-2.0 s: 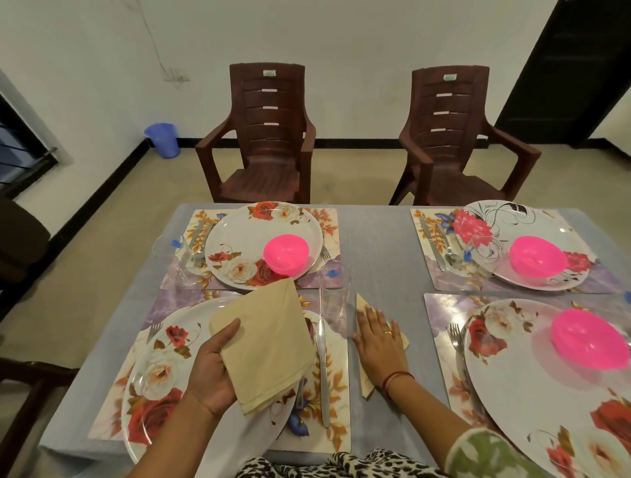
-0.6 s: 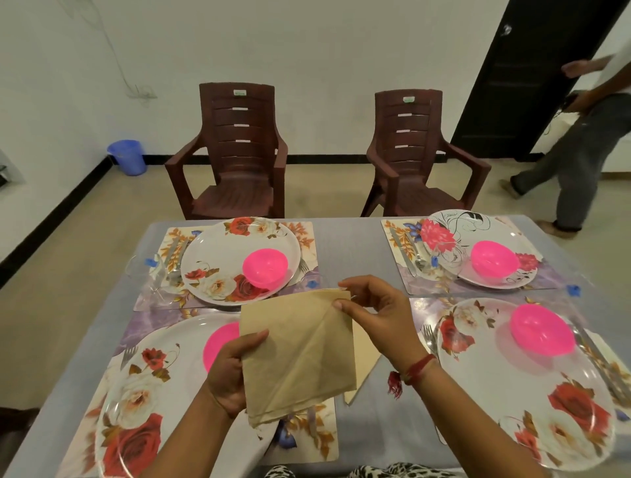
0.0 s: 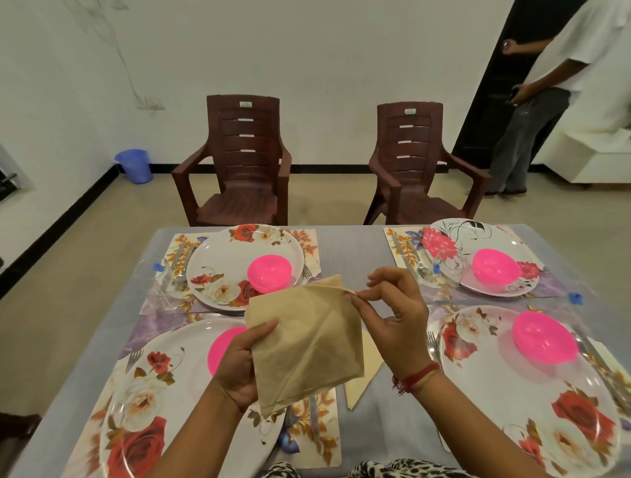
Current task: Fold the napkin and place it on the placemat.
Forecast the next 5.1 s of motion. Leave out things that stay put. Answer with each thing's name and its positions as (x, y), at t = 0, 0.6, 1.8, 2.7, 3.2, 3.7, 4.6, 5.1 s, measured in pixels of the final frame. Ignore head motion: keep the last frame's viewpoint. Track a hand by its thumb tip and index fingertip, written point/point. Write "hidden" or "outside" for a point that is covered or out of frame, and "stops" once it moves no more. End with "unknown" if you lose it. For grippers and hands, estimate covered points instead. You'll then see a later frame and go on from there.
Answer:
beige cloth napkin: (306, 343) (320, 349) (524, 415) outside (573, 312) (620, 300) outside outside
beige cloth napkin: hidden hidden hidden outside (615, 314) (621, 346) (613, 340) (613, 340)
left hand: (285, 339)/(308, 326) (294, 344)/(319, 328) (532, 376)/(544, 375) outside (537, 298)/(566, 298) (624, 281)/(583, 283) (614, 286)/(607, 285) outside
right hand: (355, 292)/(360, 296) (368, 293)/(364, 293) (579, 385)/(540, 371) outside outside/(630, 316) (615, 336)/(598, 325) outside outside

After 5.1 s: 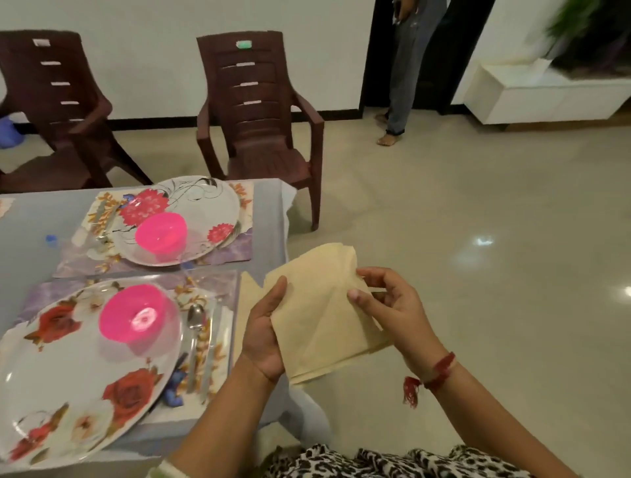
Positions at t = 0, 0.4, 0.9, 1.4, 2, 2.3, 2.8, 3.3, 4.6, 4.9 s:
beige cloth napkin: (323, 311) (381, 274) (344, 188) (323, 143) (276, 103) (270, 112) (213, 99) (174, 120) (95, 137) (95, 135)
beige cloth napkin: hidden hidden hidden hidden (296, 122) (285, 120) (227, 114) (143, 124) (49, 243) (48, 247)
left hand: (300, 288)/(330, 285) (370, 254)/(381, 252) (342, 168)/(347, 177) (312, 124)/(315, 136) (282, 97)/(284, 97) (275, 102)/(279, 103) (221, 85)/(226, 91) (158, 102)/(152, 119) (90, 126)/(87, 152) (91, 118)/(88, 156)
right hand: (350, 290)/(353, 273) (412, 259)/(418, 253) (358, 164)/(359, 142) (331, 114)/(325, 104) (310, 104)/(304, 104) (283, 58)/(273, 81) (226, 94)/(220, 87) (144, 90)/(128, 102) (46, 220)/(25, 256) (50, 223)/(31, 262)

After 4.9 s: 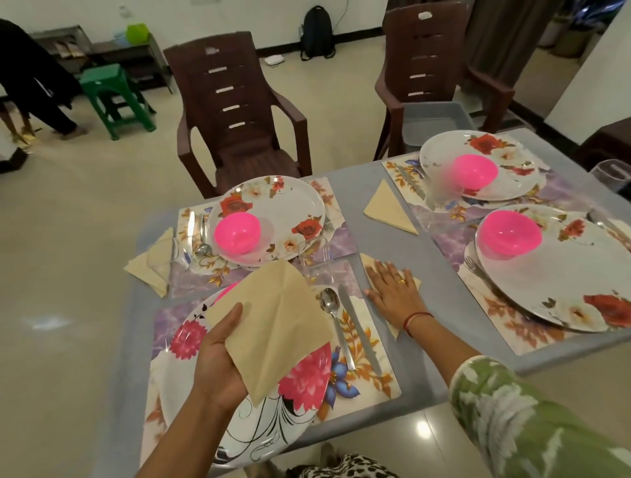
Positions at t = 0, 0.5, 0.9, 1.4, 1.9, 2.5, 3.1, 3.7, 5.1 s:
beige cloth napkin: (270, 325) (417, 315) (609, 342) outside outside outside outside outside outside
beige cloth napkin: (385, 291) (395, 288) (403, 285) stops
left hand: (246, 315)/(276, 297) (427, 303)/(440, 301) (614, 309)/outside outside outside outside outside outside (554, 214)/(528, 212)
right hand: (368, 289)/(371, 263) (466, 317)/(454, 301) outside outside outside outside outside outside outside

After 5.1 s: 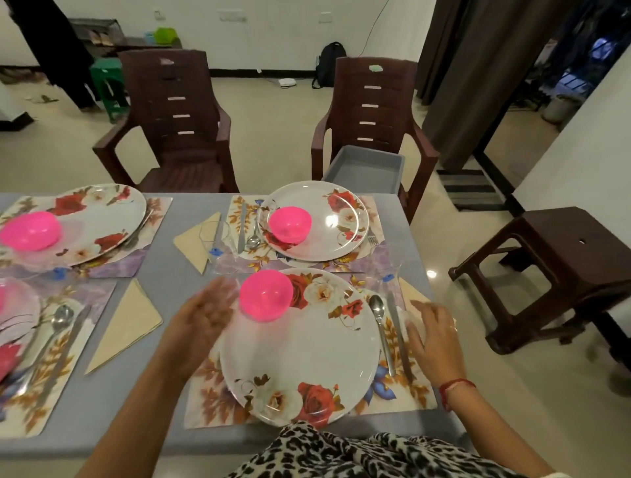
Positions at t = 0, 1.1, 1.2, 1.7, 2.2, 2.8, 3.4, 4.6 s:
beige cloth napkin: (414, 301) (424, 320) (424, 320) (417, 311) (408, 304) (401, 305) (407, 326) (407, 326)
floral placemat: (308, 350) (298, 347) (290, 348) (286, 350) (287, 351) (286, 353) (285, 353) (274, 360)
steel table knife: (399, 335) (399, 335) (399, 335) (399, 335) (399, 335) (399, 335) (399, 335) (371, 348)
left hand: (213, 284)/(228, 277) (189, 349)/(192, 346) (180, 353)/(181, 350) (174, 363)/(170, 349) (174, 363)/(173, 349) (174, 362)/(174, 348) (173, 371)/(171, 356) (195, 326)/(191, 321)
right hand: (409, 321)/(413, 304) (416, 390)/(424, 384) (409, 391)/(417, 386) (415, 334)/(424, 321) (394, 325)/(408, 302) (400, 322)/(412, 302) (401, 380)/(400, 379) (383, 373)/(379, 376)

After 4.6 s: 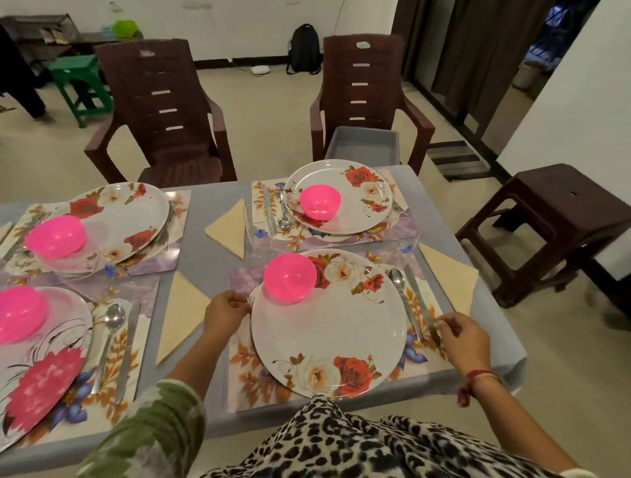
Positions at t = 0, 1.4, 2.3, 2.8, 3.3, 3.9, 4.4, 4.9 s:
steel fork: (248, 307) (239, 324) (239, 330) (239, 328) (239, 328) stops
left hand: (252, 306)/(248, 302) (240, 330)/(234, 330) (239, 330)/(229, 333) (240, 332)/(228, 332) (239, 339)/(232, 338) (266, 346)/(253, 340) (266, 348)/(254, 336) (262, 349)/(244, 330)
right hand: (441, 322)/(437, 325) (420, 301)/(420, 304) (387, 244)/(415, 214) (381, 240)/(411, 207) (410, 317)/(406, 313) (411, 320)/(414, 312) (399, 332)/(403, 319) (322, 294)/(309, 295)

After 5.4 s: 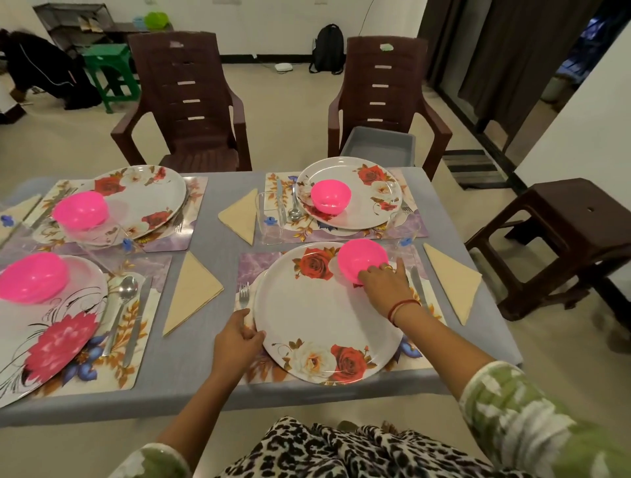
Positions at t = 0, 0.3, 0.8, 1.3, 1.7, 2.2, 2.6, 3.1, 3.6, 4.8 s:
floral placemat: (67, 323) (67, 323) (67, 323) (67, 323) (67, 323) (67, 323) (67, 323) (67, 323) outside outside
steel table knife: (418, 288) (418, 288) (420, 287) (420, 292) (424, 304) stops
left hand: (264, 328)/(248, 309) (262, 327)/(249, 312) (257, 326)/(245, 315) (255, 323)/(246, 313) (249, 329)/(235, 305) (232, 343)/(213, 321) (117, 375)/(94, 357) outside outside outside
right hand: (372, 282)/(361, 275) (374, 285)/(358, 279) (416, 300)/(417, 293) (427, 314)/(426, 307) (395, 346)/(397, 320) (351, 353)/(344, 338) (228, 356)/(219, 340) (147, 351)/(147, 340) (132, 336)/(136, 325) (124, 349)/(130, 338)

